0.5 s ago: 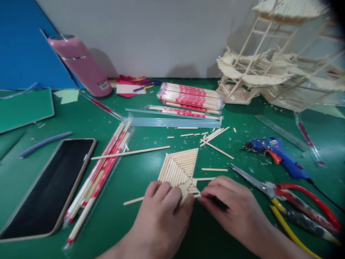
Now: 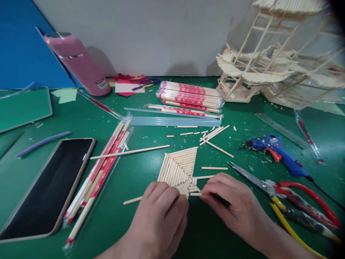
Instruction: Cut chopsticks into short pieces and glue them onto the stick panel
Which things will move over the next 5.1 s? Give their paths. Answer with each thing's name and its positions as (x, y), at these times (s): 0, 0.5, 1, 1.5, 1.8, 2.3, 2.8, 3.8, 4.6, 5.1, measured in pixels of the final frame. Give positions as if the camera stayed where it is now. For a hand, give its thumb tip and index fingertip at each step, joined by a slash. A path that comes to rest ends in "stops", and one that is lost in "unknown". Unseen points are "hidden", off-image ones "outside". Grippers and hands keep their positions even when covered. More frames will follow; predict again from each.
short chopstick piece: (196, 194) (195, 193) (195, 192) (195, 192) (195, 192) (195, 192) (194, 193) (195, 193) (202, 200) (208, 227)
left hand: (183, 205)/(189, 209) (183, 205)/(188, 209) (185, 200)/(189, 207) (186, 198)/(191, 205) (183, 200)/(191, 204) (184, 206)/(192, 204) (187, 208)/(193, 201) (185, 204)/(191, 200) (188, 210)/(194, 203) (205, 232)/(204, 230)
right hand: (206, 194)/(203, 199) (204, 194)/(201, 198) (203, 194)/(199, 195) (213, 203)/(199, 196) (213, 199)/(199, 191) (207, 197)/(200, 195) (204, 195)/(199, 196) (204, 195)/(200, 191) (215, 203)/(210, 206) (220, 231)/(219, 238)

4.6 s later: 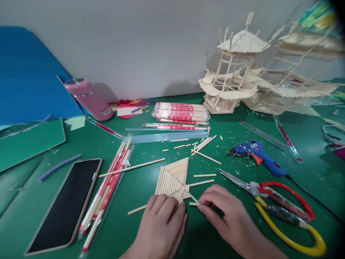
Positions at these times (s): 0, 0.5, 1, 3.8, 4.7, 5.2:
blue hot glue gun: (256, 152) (256, 152) (256, 152) (238, 209) (232, 210) (238, 211)
short chopstick piece: (194, 204) (198, 227) hidden (186, 228) stops
left hand: (182, 214)/(188, 208) (193, 229)/(195, 229) (176, 192)/(180, 198) (185, 233)/(188, 236) (185, 232)/(189, 231) (186, 230)/(187, 234)
right hand: (204, 205)/(200, 209) (206, 227)/(206, 234) (184, 201)/(180, 204) (245, 233)/(237, 220) (234, 231)/(227, 217) (240, 232)/(233, 218)

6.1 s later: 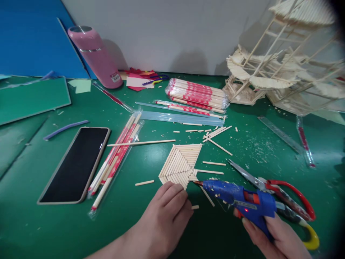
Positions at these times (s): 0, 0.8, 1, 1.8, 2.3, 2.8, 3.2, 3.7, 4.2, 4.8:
blue hot glue gun: (247, 200) (249, 200) (252, 199) (248, 198) (255, 181) (264, 164) (269, 154) stops
short chopstick piece: (195, 207) (195, 207) (195, 207) (195, 207) (195, 207) (195, 207) (195, 203) (196, 185) (193, 179) (192, 179)
left hand: (193, 208)/(193, 210) (193, 210)/(194, 209) (192, 209)/(194, 210) (192, 208)/(194, 210) (191, 206)/(196, 208) (190, 207)/(194, 207) (186, 203)/(194, 204) (185, 196)/(193, 192) stops
right hand: (256, 206)/(246, 209) (265, 207)/(252, 210) (264, 204)/(249, 207) (254, 211)/(248, 208) (254, 198)/(243, 195) unknown

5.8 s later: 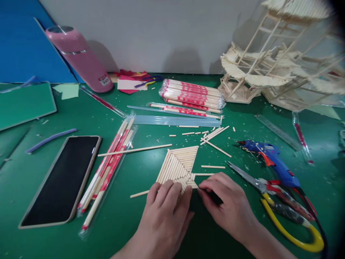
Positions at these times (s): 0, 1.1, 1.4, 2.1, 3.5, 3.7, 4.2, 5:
slightly longer chopstick piece: (140, 194) (140, 194) (140, 194) (140, 194) (140, 194) (143, 196) (152, 203) (196, 201)
left hand: (188, 206)/(193, 189) (191, 209)/(194, 191) (191, 207)/(194, 190) (160, 197)/(168, 200) outside (152, 211)/(159, 199) (145, 209)/(149, 209) (189, 205)/(191, 209)
right hand: (203, 191)/(200, 190) (203, 191)/(199, 193) (202, 190)/(199, 193) (221, 184)/(216, 179) unknown

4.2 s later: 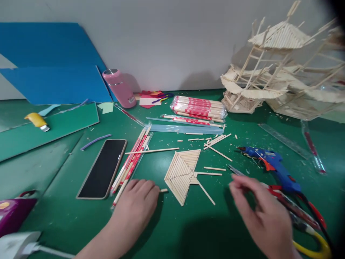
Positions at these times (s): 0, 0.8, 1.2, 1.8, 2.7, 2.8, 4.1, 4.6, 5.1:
slightly longer chopstick piece: (162, 191) (197, 193) (195, 185) stops
left hand: (157, 192)/(160, 195) (189, 192)/(192, 197) (183, 185)/(190, 183) (184, 185)/(190, 185) (184, 187)/(192, 183) stops
right hand: (234, 191)/(232, 178) (208, 198)/(202, 195) (206, 189)/(202, 188) (206, 187)/(201, 187) (206, 187)/(202, 178) (206, 187)/(203, 180) (205, 186)/(202, 186) stops

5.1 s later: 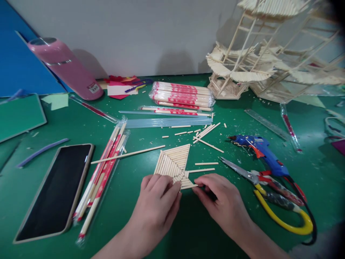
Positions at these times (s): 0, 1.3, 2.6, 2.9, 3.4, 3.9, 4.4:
slightly longer chopstick piece: (190, 186) (191, 215) stops
left hand: (175, 192)/(184, 187) (179, 196)/(186, 186) (180, 200)/(186, 188) (180, 199)/(185, 188) (181, 200)/(187, 186) (178, 202)/(186, 187) (180, 203)/(187, 190)
right hand: (198, 188)/(195, 184) (202, 215)/(200, 221) (192, 184)/(190, 188) (194, 185)/(192, 183) (196, 186)/(190, 188) stops

